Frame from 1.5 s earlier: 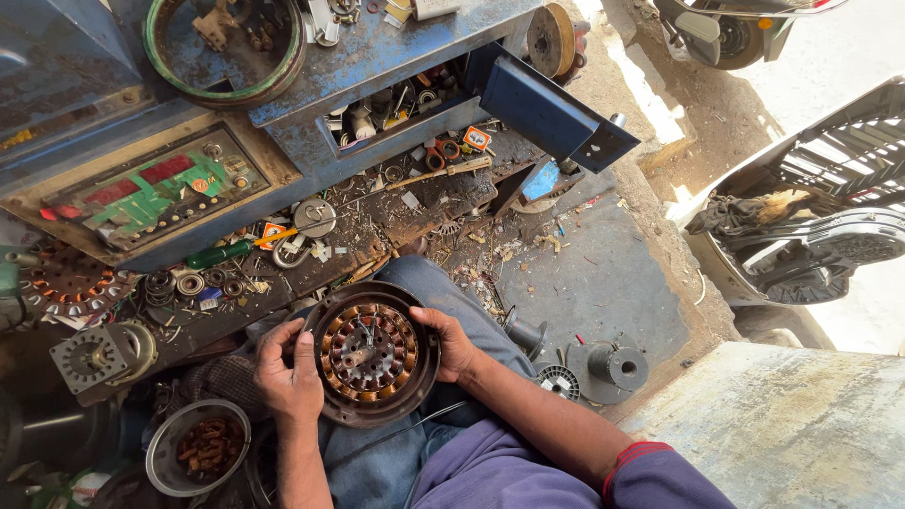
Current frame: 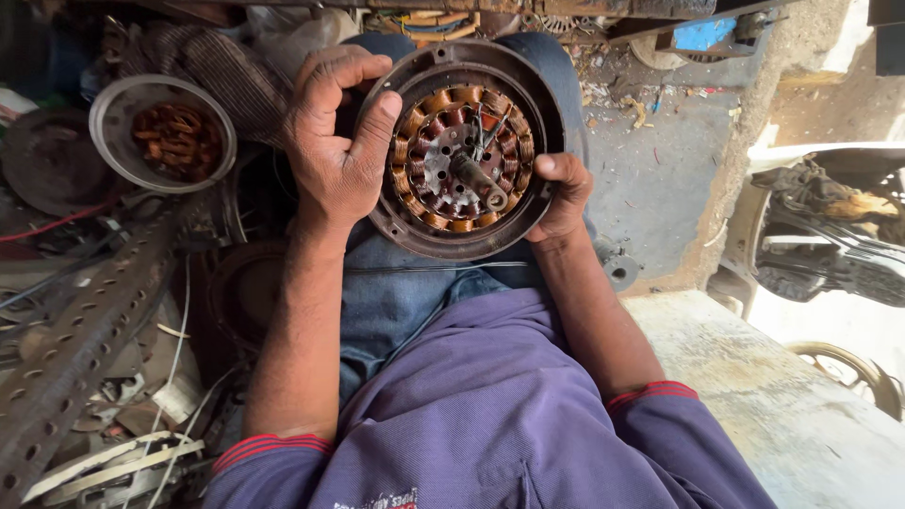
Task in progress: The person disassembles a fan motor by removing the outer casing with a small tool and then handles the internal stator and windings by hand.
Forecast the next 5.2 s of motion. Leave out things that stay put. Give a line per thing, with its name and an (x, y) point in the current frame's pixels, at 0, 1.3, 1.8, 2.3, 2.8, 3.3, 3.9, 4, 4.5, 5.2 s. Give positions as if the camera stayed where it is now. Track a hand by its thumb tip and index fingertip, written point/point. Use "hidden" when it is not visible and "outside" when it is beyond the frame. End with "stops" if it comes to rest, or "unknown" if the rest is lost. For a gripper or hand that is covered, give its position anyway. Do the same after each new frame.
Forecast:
fan motor housing with copper-wound stator: (462, 153) (459, 156) (456, 156) (456, 153) (457, 156) (451, 155) (446, 150) (450, 136) (442, 135) (449, 112)
round reddish-brown motor cover: (252, 293) (252, 293) (252, 293) (252, 293) (252, 293) (252, 293) (252, 293) (252, 293) (252, 293) (167, 272)
left hand: (396, 95)/(381, 68) (379, 95)/(374, 84) (379, 86)/(380, 87) (378, 82)/(374, 81) (385, 87)/(378, 82) (377, 85)/(375, 73) (348, 108)/(347, 85) (271, 142)/(264, 108) (261, 270)/(239, 234) (141, 280)/(95, 285)
right hand: (545, 156)/(499, 123) (551, 135)/(508, 119) (552, 133)/(508, 115) (550, 131)/(504, 113) (548, 135)/(500, 115) (541, 137)/(492, 118) (540, 137)/(488, 118) (547, 115)/(500, 103) (534, 115)/(484, 93) (534, 179)/(531, 175)

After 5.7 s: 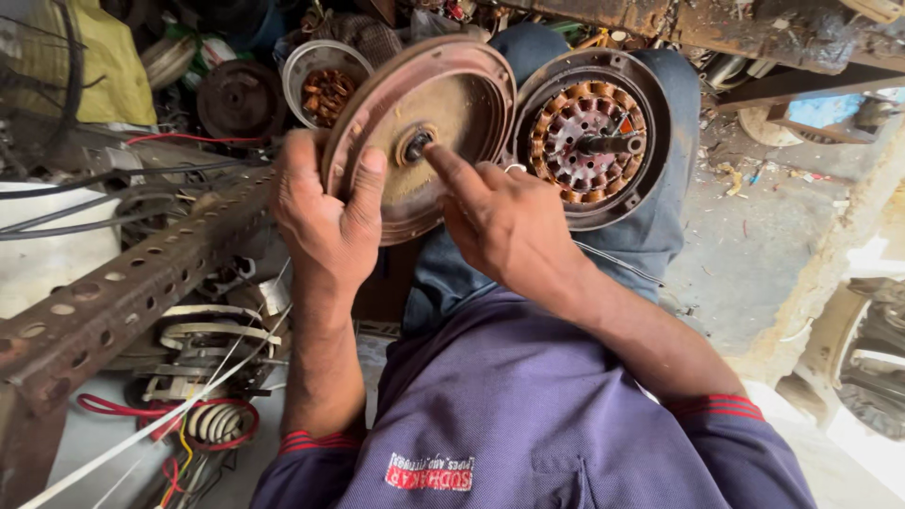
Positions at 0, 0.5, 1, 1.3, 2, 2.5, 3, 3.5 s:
round reddish-brown motor cover: (419, 141) (426, 129) (483, 152) (717, 172) outside outside outside hidden
left hand: (377, 149)/(342, 147) (384, 156)/(349, 157) (403, 170)/(386, 95) (661, 131)/(672, 56) (525, 45)/(542, 49) (535, 44)/(547, 41) (517, 45)/(532, 38) (548, 41)/(555, 28)
right hand: (445, 205)/(434, 142) (437, 243)/(427, 144) (561, 260)/(663, 169) (752, 251)/(717, 242) outside outside outside (652, 181)/(669, 170)

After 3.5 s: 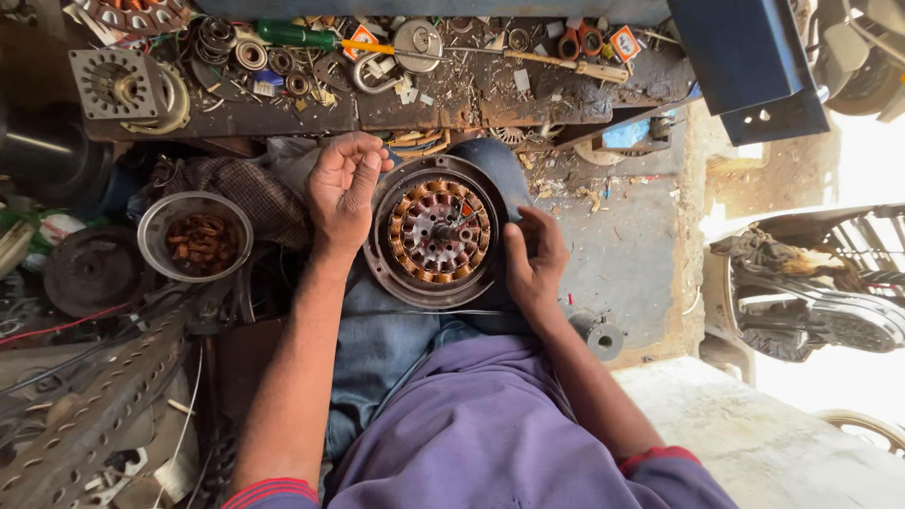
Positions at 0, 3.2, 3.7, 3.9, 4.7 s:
fan motor housing with copper-wound stator: (438, 232) (440, 224) (433, 230) (435, 237) (485, 197)
left hand: (376, 159)/(377, 147) (218, 110)/(240, 118) (320, 159)/(344, 159) (353, 207)/(383, 197) (439, 355)/(420, 271)
right hand: (513, 226)/(522, 213) (510, 206)/(518, 201) (503, 214)/(512, 207) (502, 220)/(511, 214) (434, 317)/(421, 230)

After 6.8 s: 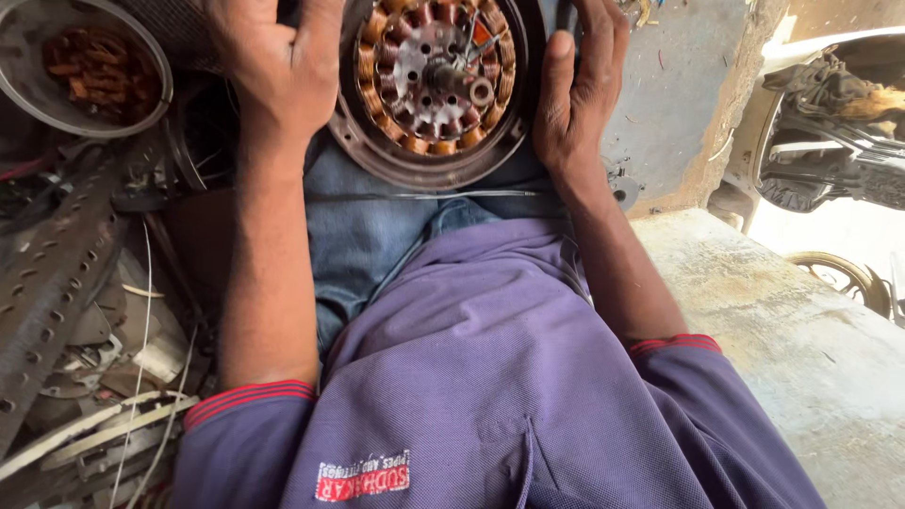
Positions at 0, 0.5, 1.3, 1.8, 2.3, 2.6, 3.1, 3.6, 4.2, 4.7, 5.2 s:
fan motor housing with copper-wound stator: (436, 71) (418, 101) (420, 67) (431, 66) (454, 39) (450, 47) (453, 73) (456, 78) (452, 76) (461, 85) (478, 25)
right hand: (565, 42)/outside (467, 103)/(462, 56) (550, 129)/(543, 118) (530, 115)/(522, 103) (545, 65)/(550, 57) (545, 80)/(579, 49) (474, 140)/(543, 35) (494, 140)/(580, 37) (490, 128)/(584, 30) (510, 126)/(600, 32) (484, 128)/outside

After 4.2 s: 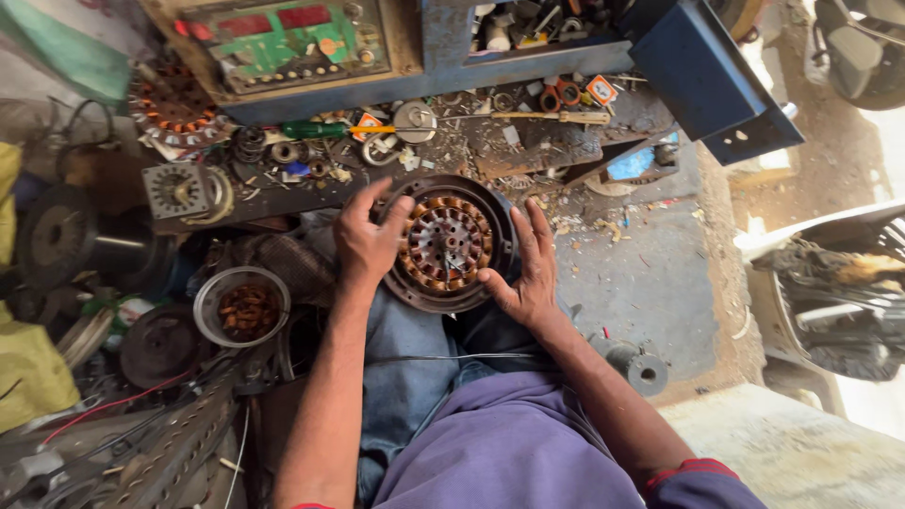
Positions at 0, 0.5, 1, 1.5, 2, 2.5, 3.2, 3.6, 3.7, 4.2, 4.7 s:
fan motor housing with copper-wound stator: (444, 243) (443, 246) (439, 221) stops
right hand: (479, 273)/(517, 211) (489, 267)/(526, 210) (471, 270)/(511, 192) (452, 288)/(488, 200) (452, 288)/(481, 204) (453, 287)/(486, 201) (453, 283)/(479, 196) (457, 291)/(481, 198) (458, 292)/(483, 196) (489, 249)/(511, 188) (506, 215)/(498, 195)

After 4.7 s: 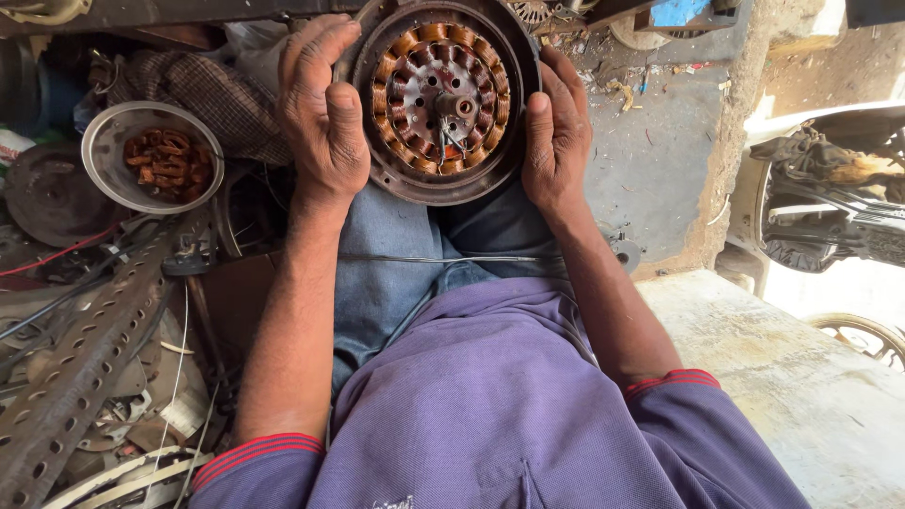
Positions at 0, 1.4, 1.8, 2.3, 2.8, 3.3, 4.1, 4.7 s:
fan motor housing with copper-wound stator: (440, 99) (420, 88) (449, 98) (462, 103) (446, 127) (470, 123) (461, 102) (438, 91)
left hand: (345, 99)/(357, 31) (362, 66)/(343, 49) (402, 61)/(374, 12) (378, 56)/(375, 10) (376, 91)/(371, 40) (382, 104)/(371, 42) (373, 69)/(368, 15) (358, 62)/(342, 13)
right hand: (540, 97)/(530, 59) (536, 246)/(507, 257) (541, 236)/(519, 238) (667, 175)/(714, 71) (470, 265)/(538, 59) (387, 140)/(421, 156) (508, 266)/(574, 154) (477, 204)/(484, 185)

